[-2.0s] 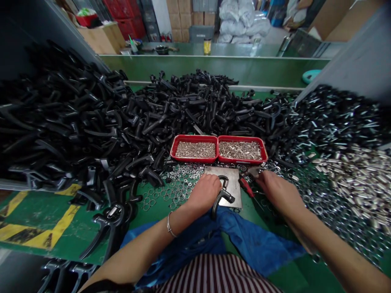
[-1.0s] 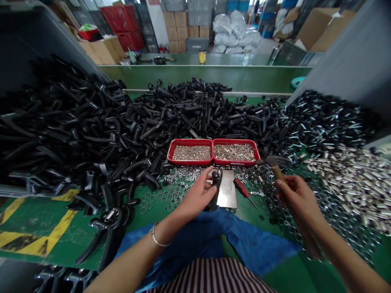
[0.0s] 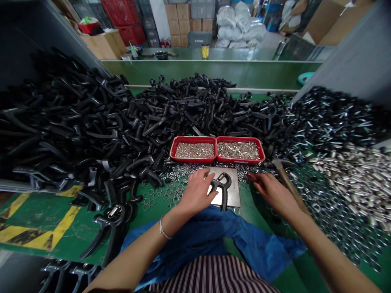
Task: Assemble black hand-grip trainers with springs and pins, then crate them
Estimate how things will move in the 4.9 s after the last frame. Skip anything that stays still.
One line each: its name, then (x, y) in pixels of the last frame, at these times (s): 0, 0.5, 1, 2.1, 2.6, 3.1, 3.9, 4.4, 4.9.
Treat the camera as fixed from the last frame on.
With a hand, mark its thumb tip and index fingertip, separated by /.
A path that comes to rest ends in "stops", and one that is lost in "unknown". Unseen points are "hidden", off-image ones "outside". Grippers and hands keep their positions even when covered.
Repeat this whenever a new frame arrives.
black hand-grip trainer: (222, 187) (207, 163) (182, 183) (218, 196) (214, 194) (217, 191) (220, 188) stops
left hand: (216, 191)/(214, 176) (200, 165)/(200, 157) (192, 180)/(192, 172) (212, 189)/(224, 190) (214, 195)/(213, 187) (218, 201)/(214, 190) (208, 243)/(216, 230) (196, 156)/(196, 158) unknown
right hand: (254, 184)/(255, 182) (239, 198)/(235, 199) (212, 179)/(209, 179) (229, 190)/(229, 191) (228, 203)/(222, 187) (239, 209)/(230, 193) (250, 249)/(238, 249) (226, 165)/(225, 168) (205, 149)/(206, 149)

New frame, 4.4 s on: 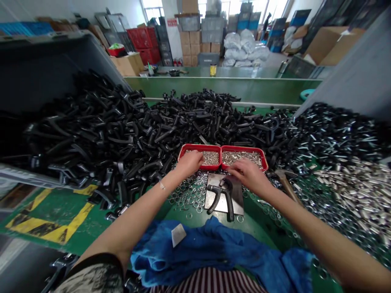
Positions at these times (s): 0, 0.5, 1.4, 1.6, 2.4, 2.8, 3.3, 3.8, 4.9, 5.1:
wooden-handled claw hammer: (290, 191) (290, 191) (290, 191) (290, 191) (290, 191) (290, 191) (290, 191) (300, 199) (251, 199) (251, 199)
right hand: (230, 171)/(229, 174) (210, 156)/(211, 157) (217, 153)/(217, 154) (234, 173)/(233, 173) (225, 190)/(224, 191) (225, 192)/(223, 193) (270, 192)/(265, 185) (290, 192)/(291, 191) (243, 198)/(242, 203) (244, 199)/(243, 202)

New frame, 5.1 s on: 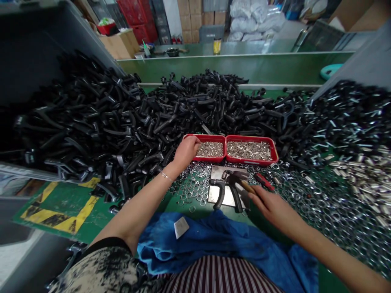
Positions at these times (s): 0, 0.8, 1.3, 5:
wooden-handled claw hammer: (260, 198) (275, 203) (273, 204) (244, 214)
left hand: (198, 144)/(200, 144) (226, 168)/(226, 170) (228, 172)/(225, 174) (130, 176)/(128, 172)
right hand: (250, 195)/(249, 197) (260, 194)/(258, 199) (259, 195)/(255, 196) (312, 184)/(311, 181)

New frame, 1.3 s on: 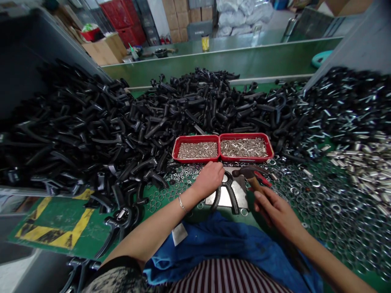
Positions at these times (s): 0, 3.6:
wooden-handled claw hammer: (268, 205) (241, 216)
left hand: (224, 173)/(221, 175) (121, 186)/(119, 182)
right hand: (256, 195)/(252, 195) (310, 177)/(309, 175)

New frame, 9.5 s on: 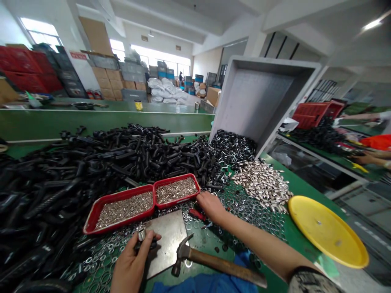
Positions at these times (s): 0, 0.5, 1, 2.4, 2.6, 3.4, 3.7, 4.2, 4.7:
black plastic grip handle: (145, 256) (156, 252) (153, 252) hidden hidden (157, 254) (158, 256) stops
silver coil spring: (142, 234) (146, 238) (143, 237) hidden hidden (157, 233) (155, 236) (158, 243) (164, 239)
left hand: (154, 234)/(154, 235) (165, 235)/(162, 233) (162, 235)/(159, 232) unknown
right hand: (196, 204)/(197, 204) (173, 246)/(168, 238) (162, 251)/(155, 235) (174, 252)/(174, 238) (171, 252)/(168, 246) (158, 236)/(157, 260) (157, 249)/(162, 267) (158, 256)/(163, 281) (160, 261)/(166, 276)

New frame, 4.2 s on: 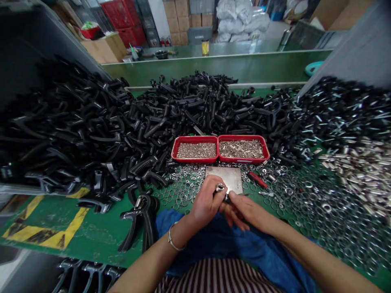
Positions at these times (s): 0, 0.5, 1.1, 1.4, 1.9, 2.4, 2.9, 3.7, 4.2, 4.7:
wooden-handled claw hammer: hidden hidden (261, 223) (260, 221) (268, 218) (273, 217) (277, 219) (270, 203) (266, 194) (274, 214)
black plastic grip handle: (220, 198) (218, 197) (221, 186) (216, 186) (216, 186) (216, 186) (218, 184) (222, 186) (223, 184) (237, 202)
silver coil spring: (220, 187) (224, 186) (231, 177) (229, 178) (229, 178) (229, 178) (229, 178) (228, 181) (229, 176) (248, 189)
left hand: (225, 188)/(225, 190) (225, 185)/(224, 185) (234, 182)/(229, 181) (236, 157)/(236, 157) (230, 150)/(229, 153) (233, 143)/(232, 144) (220, 178)/(218, 183) (237, 191)/(226, 169) (232, 193)/(221, 170) (250, 223)/(241, 189)
right hand: (227, 198)/(225, 216) (225, 202)/(227, 213) (257, 219)/(257, 218) (258, 222)/(257, 219) (269, 221)/(274, 220) (273, 221)/(276, 218) (270, 210)/(272, 209) (264, 203)/(259, 184) (259, 195)/(256, 174) (251, 193)/(246, 196)

